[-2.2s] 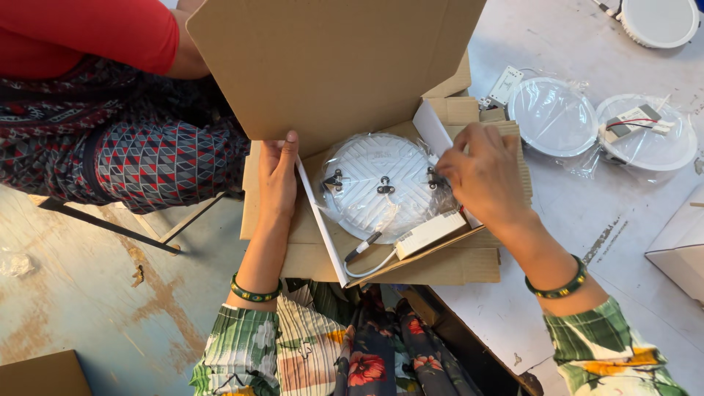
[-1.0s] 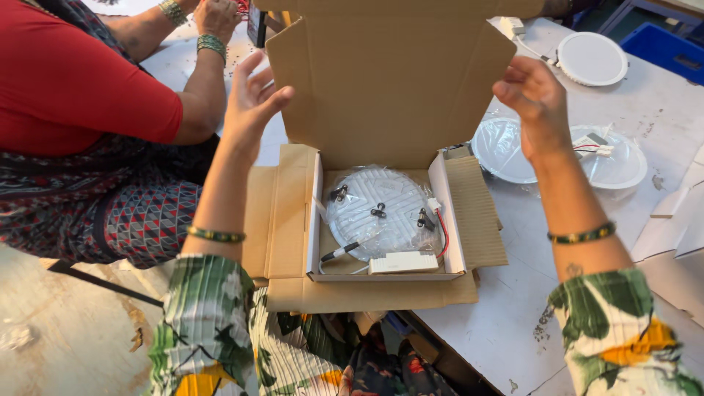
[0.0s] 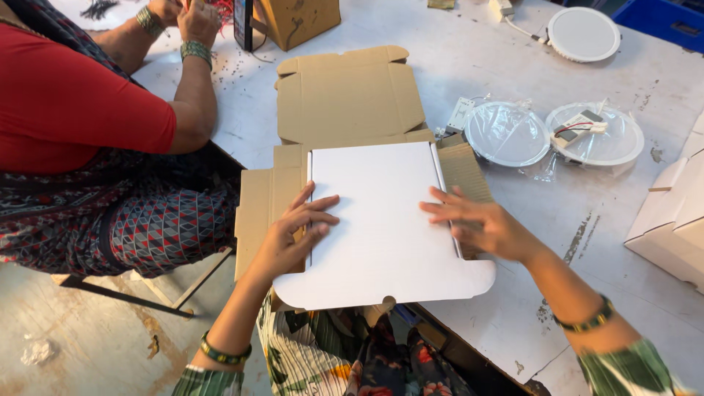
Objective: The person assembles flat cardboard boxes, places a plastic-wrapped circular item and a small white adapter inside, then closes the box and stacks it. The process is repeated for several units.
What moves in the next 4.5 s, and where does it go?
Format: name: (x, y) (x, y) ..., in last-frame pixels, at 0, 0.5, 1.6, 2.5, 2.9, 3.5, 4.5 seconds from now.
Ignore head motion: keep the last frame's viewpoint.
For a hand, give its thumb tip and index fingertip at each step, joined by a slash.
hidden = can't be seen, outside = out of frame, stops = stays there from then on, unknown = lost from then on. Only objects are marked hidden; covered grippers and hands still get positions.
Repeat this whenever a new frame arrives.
white and brown cardboard box: (380, 220) (385, 238) (382, 249) (408, 226) (409, 219) (422, 198) (438, 230)
left hand: (329, 230)/(336, 224) (314, 346)/(301, 324) (334, 353)/(307, 323) (348, 327)/(320, 235) (352, 311)/(346, 243) (357, 191)/(313, 116) (365, 231)/(318, 187)
right hand: (454, 234)/(430, 218) (484, 317)/(492, 270) (486, 309)/(488, 268) (494, 324)/(474, 248) (475, 311)/(470, 246) (521, 188)/(509, 148) (517, 242)/(552, 210)

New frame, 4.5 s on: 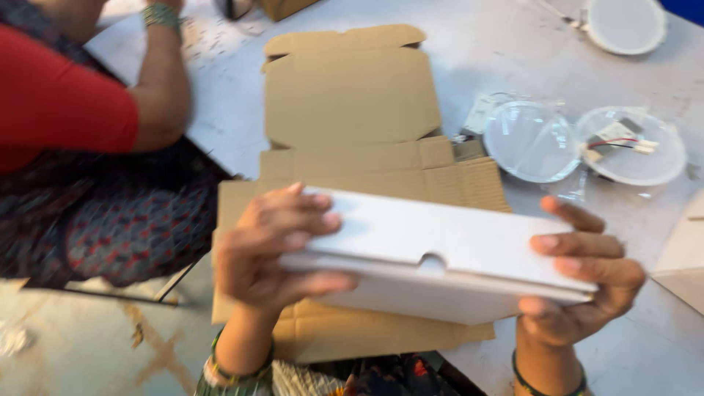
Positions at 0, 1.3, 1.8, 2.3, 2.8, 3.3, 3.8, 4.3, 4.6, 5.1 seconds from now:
white and brown cardboard box: (435, 259) (484, 313) outside hidden hidden hidden hidden hidden hidden hidden
white and brown cardboard box: (357, 165) (357, 165) (357, 165) (357, 165) (357, 165) (357, 165) (357, 165) (357, 165) (357, 165) (379, 246)
left hand: (353, 283)/(296, 233) (294, 234)/(292, 211) (297, 246)/(295, 228) (308, 252)/(307, 235) (245, 332)/(233, 324) (271, 331)/(247, 307) (275, 327)/(251, 300) (280, 330)/(256, 301) (282, 338)/(247, 307) (341, 340)/(322, 317)
right hand: (532, 305)/(573, 266) (556, 337)/(659, 335) outside outside (481, 311)/(498, 287) (458, 337)/(481, 288) (489, 329)/(493, 284) (475, 326)/(489, 279) (475, 334)/(496, 288) (479, 326)/(491, 319)

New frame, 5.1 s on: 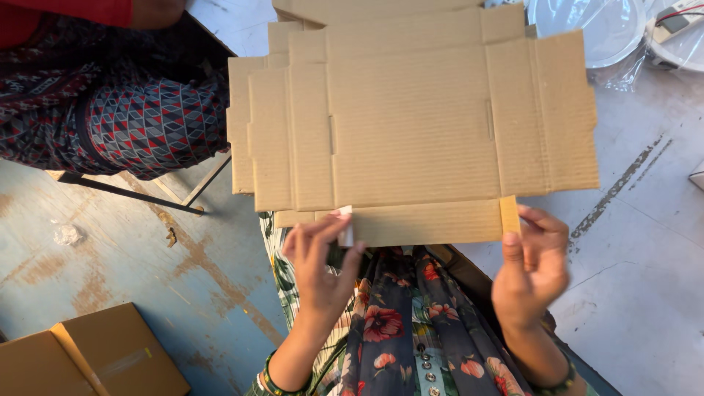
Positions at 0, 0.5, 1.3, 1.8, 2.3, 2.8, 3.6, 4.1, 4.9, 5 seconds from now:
white and brown cardboard box: (409, 121) (413, 129) (411, 117) (412, 117) (409, 105) (408, 96) (402, 110) (407, 100) (405, 110) (393, 110)
left hand: (361, 242)/(342, 218) (380, 254)/(372, 228) (383, 199)/(368, 138) (387, 181)/(369, 123) (373, 130)/(352, 74) outside (300, 16)/(316, 31) (323, 32)/(330, 28) (329, 60)/(333, 52) (309, 70)/(312, 63)
right hand: (505, 234)/(519, 227) (455, 238)/(448, 227) (451, 195)/(454, 137) (440, 186)/(453, 120) (484, 120)/(498, 63) outside (501, 13)/(482, 22) (478, 46)/(492, 71) (493, 242)/(565, 174) (491, 239)/(566, 166)

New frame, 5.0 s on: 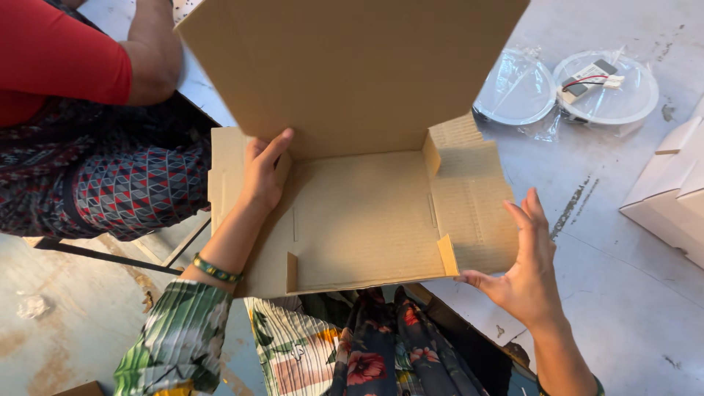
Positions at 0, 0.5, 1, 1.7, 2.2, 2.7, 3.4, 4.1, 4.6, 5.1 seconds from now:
white and brown cardboard box: (361, 165) (345, 169) (348, 169) (336, 170) (339, 176) (348, 171) (337, 174) (338, 173) (344, 165) (372, 139)
left hand: (285, 135)/(288, 128) (252, 157)/(258, 157) (266, 163)/(267, 152) (259, 157)/(274, 143) (261, 157)/(269, 136) (260, 155)/(270, 138) (263, 159)/(269, 140) (262, 155)/(270, 135) (268, 155)/(275, 137) (292, 135)/(291, 114)
right hand: (458, 276)/(512, 206) (456, 262)/(521, 191) (473, 251)/(474, 200) (446, 213)/(440, 153) (400, 183)/(415, 132) (477, 269)/(470, 171) (426, 267)/(411, 197) (411, 188)/(417, 139) (421, 171)/(420, 122) (443, 154)/(446, 106)

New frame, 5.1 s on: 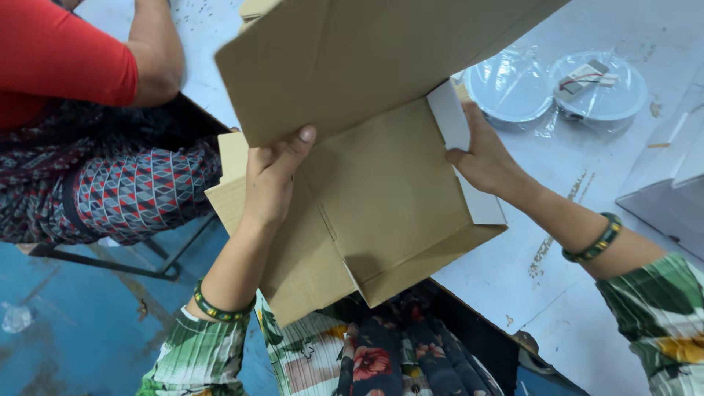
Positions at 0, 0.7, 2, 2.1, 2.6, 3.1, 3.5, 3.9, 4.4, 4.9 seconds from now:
white and brown cardboard box: (380, 137) (381, 154) (393, 125) (391, 118) (404, 90) (417, 96) (404, 113) (403, 106) (404, 110) (379, 143)
left hand: (305, 133)/(302, 112) (311, 137)/(316, 127) (283, 176)/(250, 147) (287, 167)/(253, 137) (322, 69)/(316, 59) (378, 106)/(355, 70) (342, 122)/(324, 98) (328, 119)/(323, 92) (326, 123)/(324, 89) (322, 128)/(316, 128)
right hand: (448, 151)/(449, 104) (458, 148)/(453, 151) (471, 115)/(447, 117) (469, 112)/(449, 109) (455, 126)/(457, 112) (453, 130)/(452, 117) (449, 137)/(446, 118) (449, 134)/(446, 118) (452, 142)/(451, 118) (459, 140)/(453, 119)

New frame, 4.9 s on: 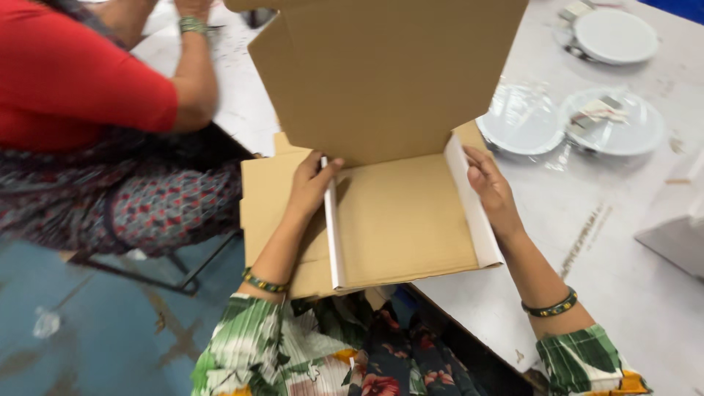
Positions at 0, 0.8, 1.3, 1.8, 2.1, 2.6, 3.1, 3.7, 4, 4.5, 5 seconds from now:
white and brown cardboard box: (394, 171) (381, 187) (385, 180) (385, 171) (384, 169) (382, 160) (383, 156) (379, 158) (381, 142) (376, 148) (372, 151)
plastic-wrapped round light with adapter: (521, 120) (521, 120) (516, 115) (606, 64) (485, 171) (388, 218) (390, 213) (388, 212) (397, 211) (393, 219) (393, 225)
left hand: (340, 155)/(335, 154) (324, 170)/(318, 154) (327, 168)/(320, 150) (325, 160)/(318, 147) (321, 150)/(317, 141) (311, 138)/(318, 129) (315, 142)/(322, 150) (315, 145)/(317, 137) (301, 137)/(298, 135) (299, 151)/(274, 137) (434, 184)/(445, 170)
right hand: (471, 170)/(467, 150) (519, 222)/(500, 200) (514, 102)/(511, 105) (574, 111)/(601, 87) (500, 180)/(512, 156) (435, 252)/(409, 205) (399, 359)/(389, 322) (399, 295)/(404, 314) (435, 135)/(447, 139) (440, 144)/(439, 140) (451, 207)/(461, 169)

